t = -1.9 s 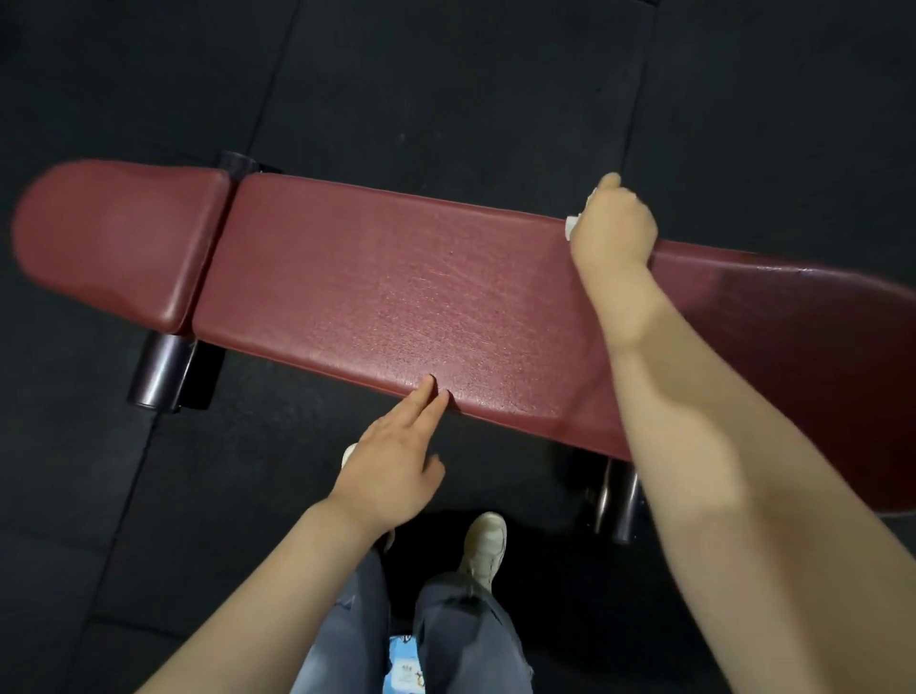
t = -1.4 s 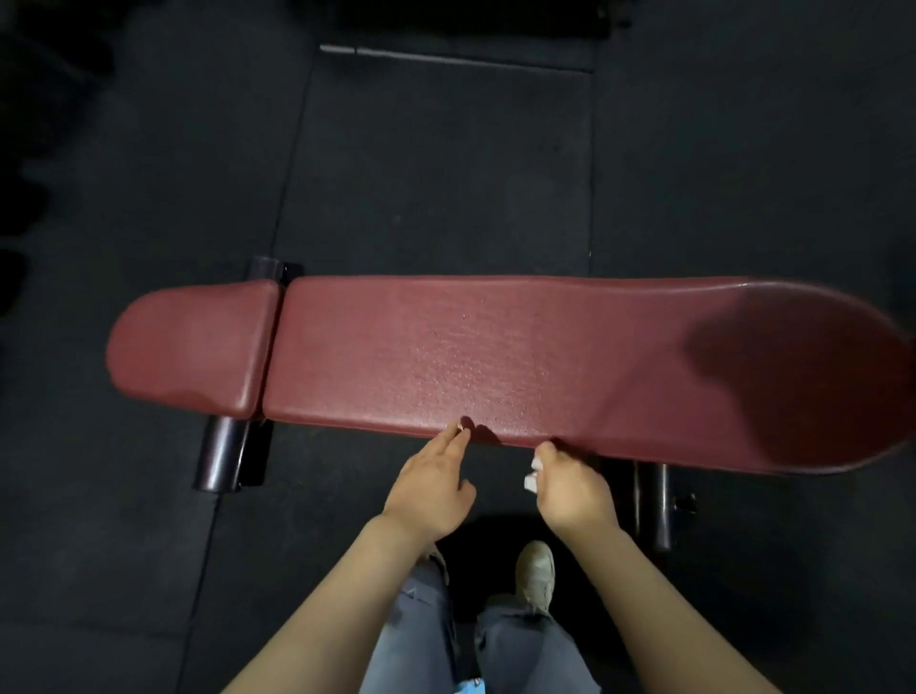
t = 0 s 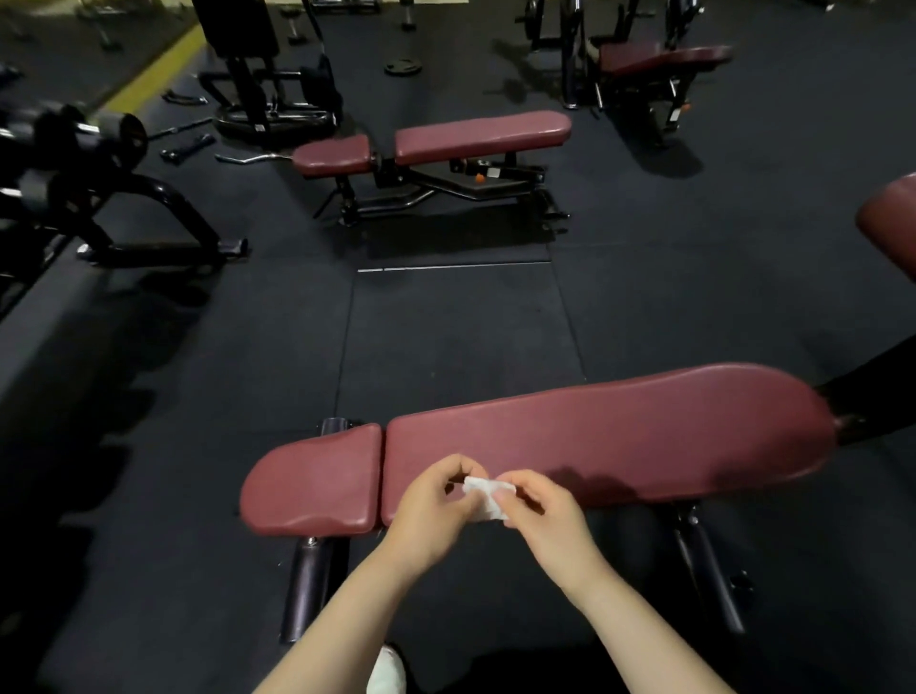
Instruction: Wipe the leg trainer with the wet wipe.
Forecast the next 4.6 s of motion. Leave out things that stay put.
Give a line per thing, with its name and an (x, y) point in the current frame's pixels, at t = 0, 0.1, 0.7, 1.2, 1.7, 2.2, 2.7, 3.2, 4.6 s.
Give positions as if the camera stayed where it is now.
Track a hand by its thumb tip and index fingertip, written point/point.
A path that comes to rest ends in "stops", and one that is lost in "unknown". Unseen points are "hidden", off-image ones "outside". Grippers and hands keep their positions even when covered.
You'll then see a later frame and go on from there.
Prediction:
white wet wipe: (487, 497) (459, 495) (538, 426) (516, 397) (489, 411) (381, 446) (385, 455) (457, 433) (463, 482)
left hand: (476, 496)/(484, 492) (446, 496)/(453, 483) (393, 505)/(382, 485) (393, 522)/(375, 482) (379, 512)/(378, 480) (367, 521)/(379, 479) (367, 526)/(380, 478) (369, 527)/(370, 475) (368, 529)/(369, 476)
right hand: (494, 491)/(490, 492) (466, 491)/(464, 497) (550, 421)/(545, 417) (521, 405)/(516, 398) (492, 423)/(491, 413) (393, 451)/(392, 449) (405, 460)/(401, 457) (470, 448)/(469, 439) (459, 493)/(470, 482)

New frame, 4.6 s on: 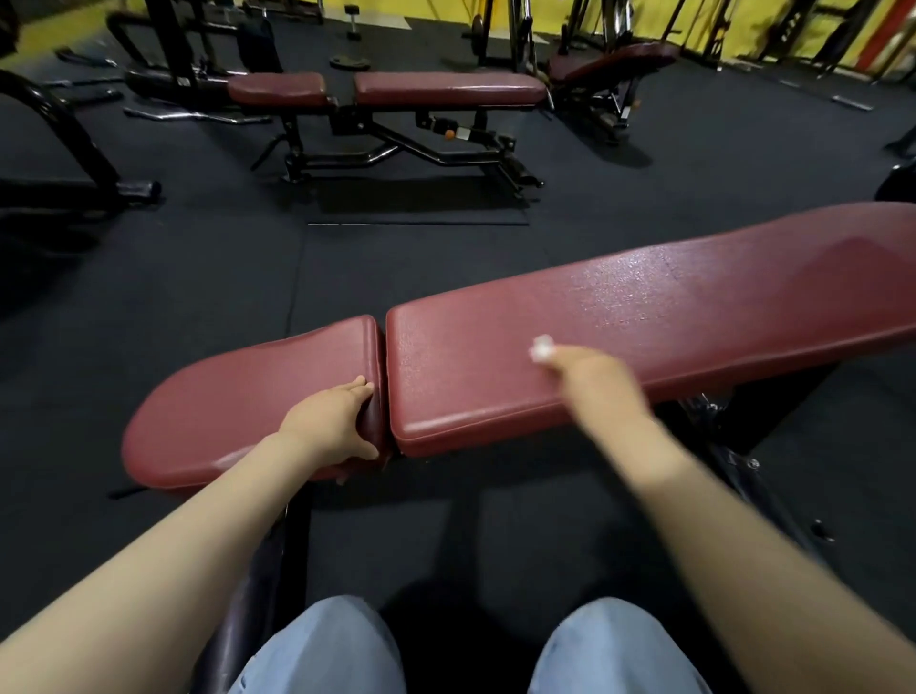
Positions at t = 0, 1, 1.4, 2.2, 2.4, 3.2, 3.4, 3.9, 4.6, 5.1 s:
white wet wipe: (542, 349) (409, 419) (470, 420) (409, 371) (396, 326) (444, 379) (439, 334) (476, 365) (489, 277) (530, 268)
left hand: (375, 454)/(370, 374) (376, 453)/(370, 374) (376, 452)/(371, 372) (376, 447)/(372, 368) (374, 448)/(374, 368) (372, 449)/(369, 371) (370, 453)/(363, 369) (366, 447)/(396, 364) stops
right hand: (544, 359)/(548, 357) (432, 448)/(413, 415) (498, 422)/(477, 418) (431, 374)/(430, 382) (417, 326)/(419, 330) (468, 385)/(449, 380) (459, 340)/(454, 343) (476, 347)/(482, 349) (497, 268)/(508, 267) (554, 269)/(551, 263)

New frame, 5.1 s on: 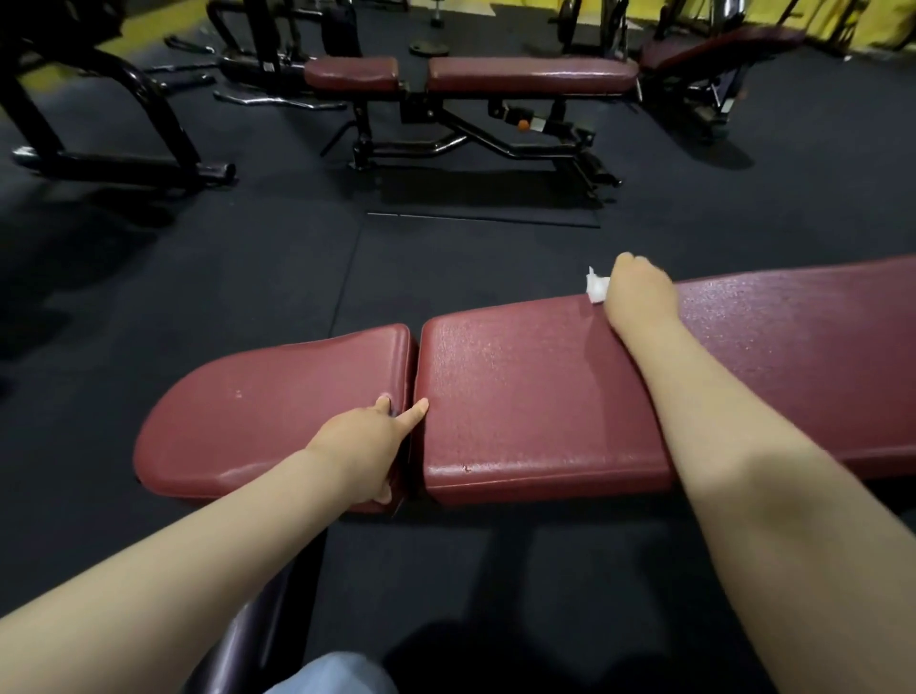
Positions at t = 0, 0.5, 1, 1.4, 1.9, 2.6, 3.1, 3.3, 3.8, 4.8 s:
white wet wipe: (597, 286) (641, 311) (682, 342) (737, 421) (719, 286) (831, 436) hidden hidden outside (332, 328)
left hand: (382, 485)/(425, 389) (421, 501)/(427, 390) (459, 490)/(425, 391) (456, 478)/(424, 392) (454, 476)/(422, 391) (471, 519)/(433, 435) unknown
right hand: (628, 291)/(625, 283) (682, 321)/(675, 309) (722, 350)/(718, 344) (746, 418)/(767, 430) (760, 304)/(758, 289) (893, 403)/(884, 421) unknown

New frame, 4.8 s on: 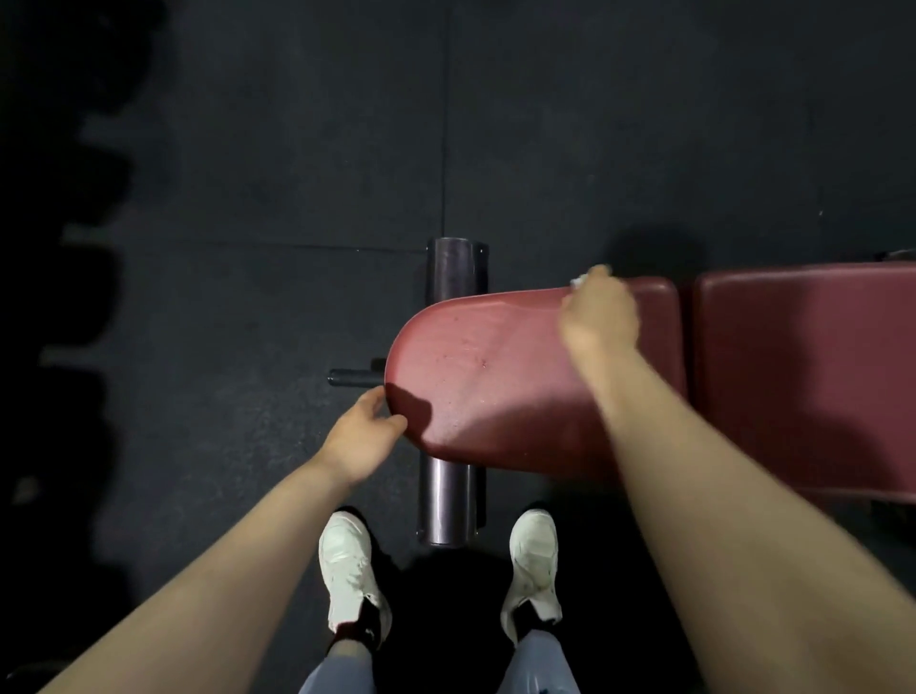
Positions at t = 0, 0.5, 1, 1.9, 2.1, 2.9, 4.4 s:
white wet wipe: (580, 282) (662, 298) (609, 337) (371, 414) (586, 413) (591, 438) (639, 360)
left hand: (403, 423)/(393, 391) (401, 432)/(383, 388) (393, 446)/(389, 402) (367, 462)/(378, 413) (368, 467)/(374, 413) (378, 427)/(393, 414) (448, 447)/(399, 405)
right hand: (589, 287)/(596, 283) (676, 286)/(688, 298) (614, 343)/(616, 338) (393, 433)/(378, 419) (614, 438)/(604, 430) (606, 460)/(601, 456) (652, 350)/(659, 360)

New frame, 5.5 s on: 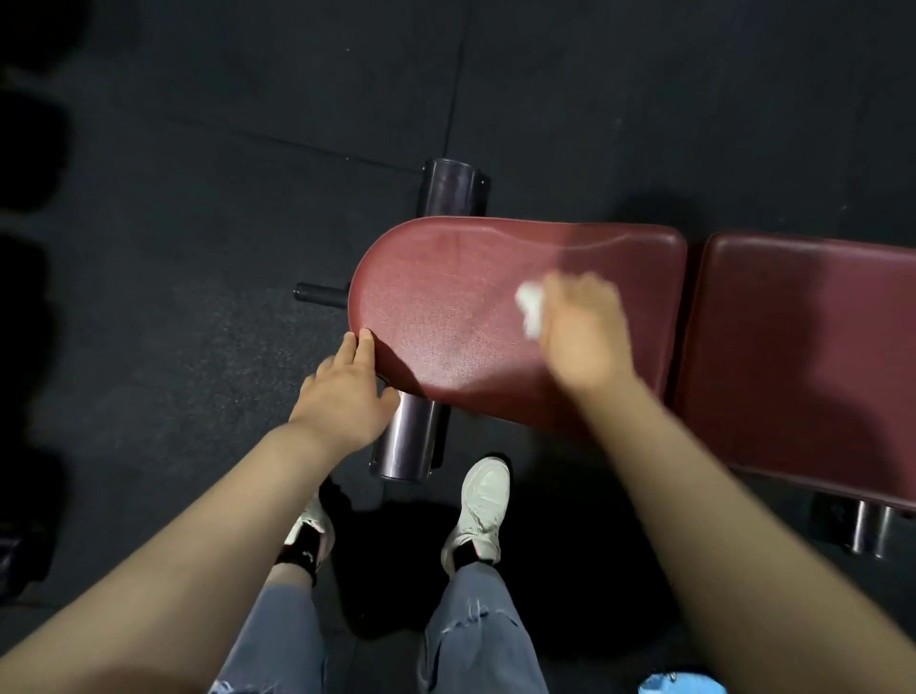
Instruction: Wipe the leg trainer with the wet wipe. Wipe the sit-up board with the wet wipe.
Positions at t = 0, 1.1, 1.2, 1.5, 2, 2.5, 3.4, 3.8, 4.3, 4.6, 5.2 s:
white wet wipe: (530, 308) (450, 330) (474, 226) (427, 353) (420, 204) (357, 230) (515, 276) hidden hidden hidden hidden
left hand: (394, 383)/(361, 326) (354, 390)/(364, 325) (353, 393)/(363, 327) (341, 402)/(350, 339) (340, 404)/(338, 350) (338, 411)/(335, 359) (356, 358)/(389, 272) unknown
right hand: (543, 319)/(542, 319) (472, 321)/(455, 316) (504, 221)/(497, 218) (461, 348)/(442, 350) (445, 214)/(435, 202) (389, 233)/(380, 218) (551, 303)/(546, 312) unknown

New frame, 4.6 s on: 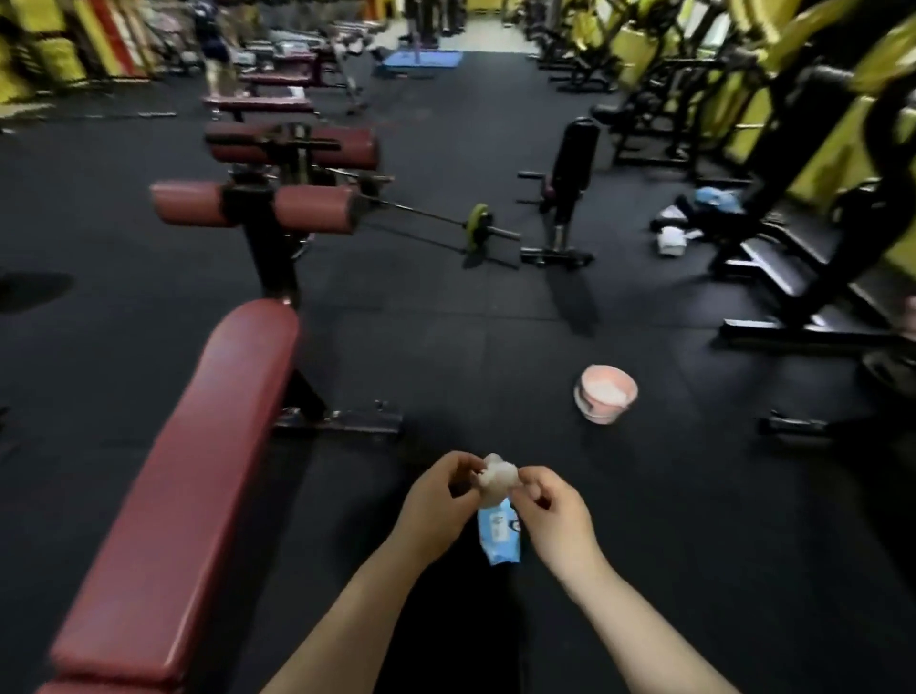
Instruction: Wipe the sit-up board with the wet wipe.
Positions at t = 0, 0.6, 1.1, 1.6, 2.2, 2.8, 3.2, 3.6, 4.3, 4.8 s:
white wet wipe: (495, 479) (639, 391) (650, 317) (669, 302) hidden hidden hidden hidden hidden hidden
blue pack of wet wipes: (499, 531) (499, 531) (499, 531) (499, 531) (499, 531) (499, 531) (499, 531) (499, 531) (509, 512) (545, 405)
left hand: (482, 491)/(488, 471) (629, 396)/(641, 390) (647, 313)/(654, 309) (629, 286)/(628, 281) (592, 288)/(588, 285) (520, 362)/(514, 357) (496, 448)/(490, 442) (494, 510)/(486, 504) (492, 512)/(487, 506) (544, 411)/(532, 408)
right hand: (511, 489)/(509, 495) (653, 398)/(652, 394) (654, 321)/(658, 323) (673, 301)/(677, 303) (645, 290)/(654, 290) (573, 345)/(575, 342) (534, 436)/(534, 433) (525, 507)/(525, 504) (515, 501)/(515, 509) (556, 395)/(560, 403)

